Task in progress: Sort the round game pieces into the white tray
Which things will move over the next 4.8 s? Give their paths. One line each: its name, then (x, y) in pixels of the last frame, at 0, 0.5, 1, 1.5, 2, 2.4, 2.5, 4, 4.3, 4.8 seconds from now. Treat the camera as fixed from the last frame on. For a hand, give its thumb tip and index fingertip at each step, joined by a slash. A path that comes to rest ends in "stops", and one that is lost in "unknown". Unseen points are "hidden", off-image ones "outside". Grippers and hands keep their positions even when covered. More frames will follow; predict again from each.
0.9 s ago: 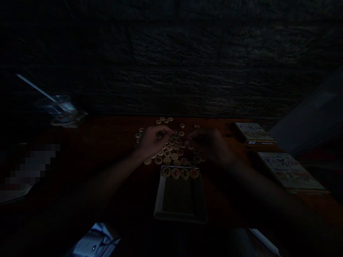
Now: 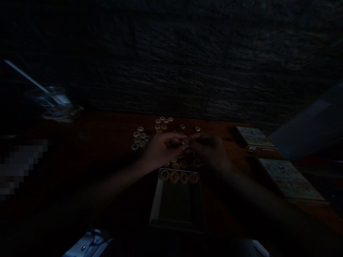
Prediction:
left hand: (187, 147)/(189, 139) (186, 146)/(189, 139) (186, 144)/(185, 137) (184, 139)/(185, 135) (190, 150)/(191, 140) (188, 142)/(188, 135) (186, 140)/(187, 135) (186, 140)/(187, 138) (187, 141)/(188, 141) (188, 143)/(189, 143)
right hand: (184, 141)/(186, 141) (184, 143)/(186, 140) (184, 142)/(184, 138) (184, 145)/(185, 139) (182, 144)/(187, 144) (184, 141)/(185, 142) (183, 144)/(185, 140) (185, 147)/(183, 135) stops

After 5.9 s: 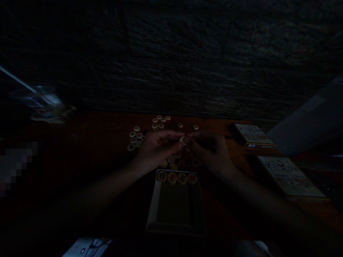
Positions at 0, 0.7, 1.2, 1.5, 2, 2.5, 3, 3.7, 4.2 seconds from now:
round wooden chess piece: (184, 141) (186, 141) (182, 138) (181, 138) (184, 147) (169, 171) hidden hidden hidden
left hand: (186, 144)/(186, 135) (187, 148)/(188, 136) (182, 137)/(185, 136) (183, 139)/(187, 135) (183, 145)/(181, 127) (167, 130)/(171, 127) stops
right hand: (183, 141)/(183, 140) (181, 143)/(182, 143) (186, 145)/(182, 139) (185, 146)/(182, 137) (184, 150)/(176, 140) (174, 178)/(169, 171) (171, 192)/(159, 193) (174, 191)/(161, 196) (174, 190)/(161, 194)

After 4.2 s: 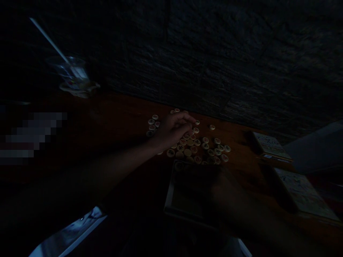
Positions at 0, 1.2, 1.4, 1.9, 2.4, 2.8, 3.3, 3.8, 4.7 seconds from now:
round wooden chess piece: (170, 153) (170, 153) (170, 153) (170, 153) (170, 153) (171, 152) (171, 149) (185, 129) (204, 142)
left hand: (192, 125)/(196, 123) (184, 123)/(188, 121) (179, 117)/(184, 117) (169, 110)/(174, 109) (169, 108)/(172, 107) (174, 155)/(176, 150) (174, 156)/(182, 150) (190, 132)/(189, 132) (206, 150)/(207, 140)
right hand: (189, 182)/(176, 182) (221, 136)/(216, 135) (220, 137)/(215, 133) (224, 133)/(219, 131) (220, 135)/(214, 136) (220, 135)/(214, 138) (220, 136)/(215, 140) (218, 136)/(213, 136) (203, 140)/(202, 142)

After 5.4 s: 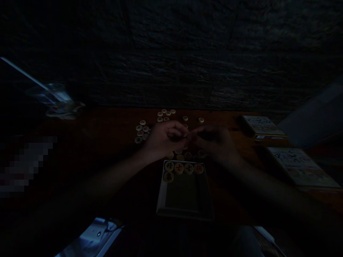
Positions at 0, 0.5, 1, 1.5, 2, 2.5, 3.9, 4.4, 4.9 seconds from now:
left hand: (190, 141)/(188, 134) (194, 139)/(192, 133) (191, 141)/(191, 130) (192, 133)/(192, 128) (196, 143)/(194, 131) (194, 137)/(192, 132) (191, 137)/(192, 127) (192, 133)/(192, 129) (194, 141)/(193, 135)

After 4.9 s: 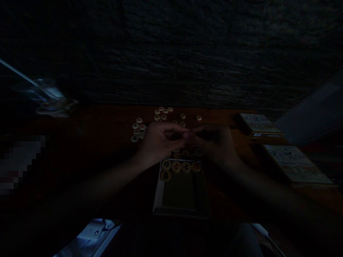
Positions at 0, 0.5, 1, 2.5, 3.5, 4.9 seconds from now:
left hand: (192, 140)/(190, 133) (190, 132)/(189, 127) (194, 143)/(192, 129) (190, 133)/(190, 125) (189, 130)/(190, 136) (191, 131)/(191, 139)
right hand: (184, 136)/(186, 136) (187, 130)/(186, 134) (185, 135)/(187, 135) (189, 129)/(187, 129) (185, 140)/(182, 127) (185, 140)/(181, 126)

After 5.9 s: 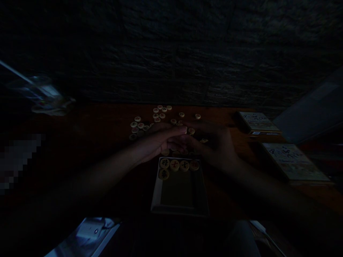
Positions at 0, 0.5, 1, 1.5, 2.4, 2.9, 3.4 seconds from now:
left hand: (188, 130)/(190, 138) (188, 130)/(189, 137) (189, 132)/(191, 131) (188, 134)/(187, 124) (191, 138)/(192, 127) (189, 130)/(189, 123) (184, 124)/(187, 119)
right hand: (184, 139)/(182, 125) (184, 139)/(181, 125) (184, 139)/(182, 127) (185, 132)/(185, 128) (183, 134)/(187, 134) (184, 132)/(184, 130) (186, 134)/(184, 127)

